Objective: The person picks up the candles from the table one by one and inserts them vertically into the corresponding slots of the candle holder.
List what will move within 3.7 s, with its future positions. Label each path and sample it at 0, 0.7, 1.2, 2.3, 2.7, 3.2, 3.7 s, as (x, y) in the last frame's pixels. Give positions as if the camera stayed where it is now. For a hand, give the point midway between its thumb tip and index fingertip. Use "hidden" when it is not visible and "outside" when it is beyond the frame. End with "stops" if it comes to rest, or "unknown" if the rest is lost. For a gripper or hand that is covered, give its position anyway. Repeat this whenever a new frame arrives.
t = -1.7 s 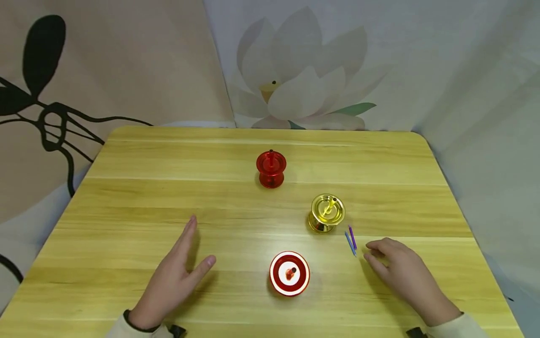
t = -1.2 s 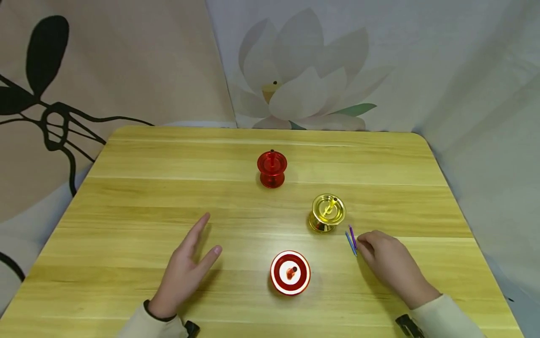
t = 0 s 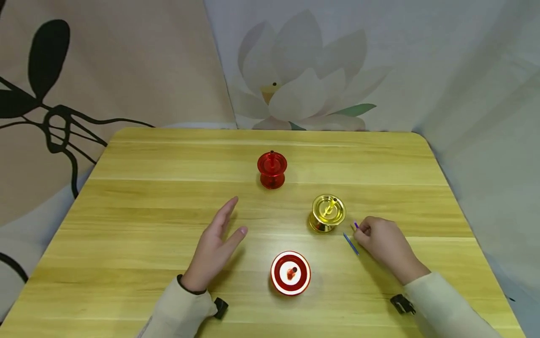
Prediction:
purple candle: (356, 226) (368, 218) (366, 208) (345, 190) (333, 181) (313, 172) (299, 157)
left hand: (237, 212) (243, 195) (252, 180) (266, 162) stops
right hand: (354, 234) (363, 223) (361, 211) (342, 194) (330, 183) (310, 175) (295, 161)

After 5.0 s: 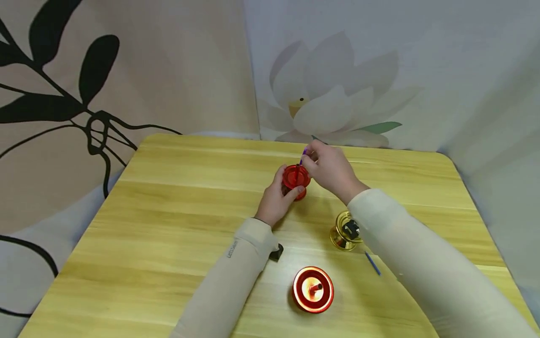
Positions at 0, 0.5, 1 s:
right hand: (299, 157) (295, 161) (303, 168)

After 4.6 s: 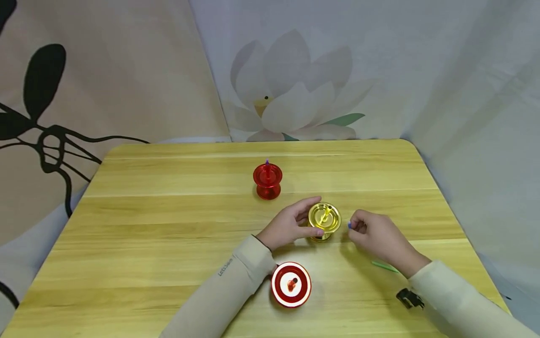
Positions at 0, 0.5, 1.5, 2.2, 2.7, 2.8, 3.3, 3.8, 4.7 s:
blue candle: (349, 226) (351, 222) (341, 205) (335, 198) (336, 198) (335, 198) (337, 195) (336, 197) (334, 200)
right hand: (346, 231) (347, 225) (336, 211) (331, 201) (331, 201) (331, 201) (331, 200) (331, 200) (328, 207)

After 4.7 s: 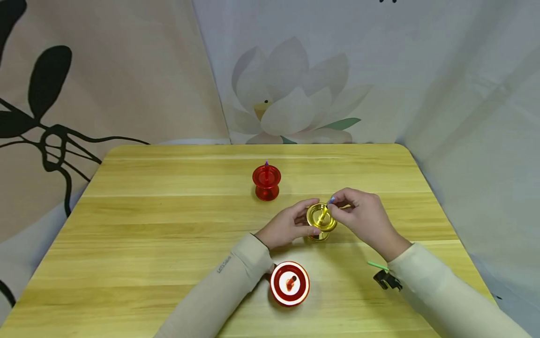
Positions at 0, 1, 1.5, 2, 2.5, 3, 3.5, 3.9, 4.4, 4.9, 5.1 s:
green candle: (379, 266) (379, 266) (379, 266) (379, 266) (379, 266) (373, 264) (361, 260) (355, 255) (337, 266) (315, 271) (309, 271)
left hand: (314, 215) (281, 232) (280, 261) (285, 274) (287, 279) stops
right hand: (325, 206) (330, 209) (330, 210) (338, 226) (356, 247) (373, 266) (361, 262) (344, 260) (326, 273) (303, 278) (297, 276)

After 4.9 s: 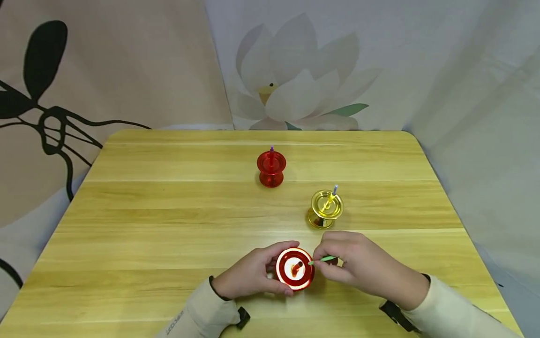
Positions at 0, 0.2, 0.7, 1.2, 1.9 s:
green candle: (323, 259) (317, 258) (311, 260) (308, 266) (306, 261)
right hand: (310, 265) (305, 264) (298, 266) (296, 273) (294, 270)

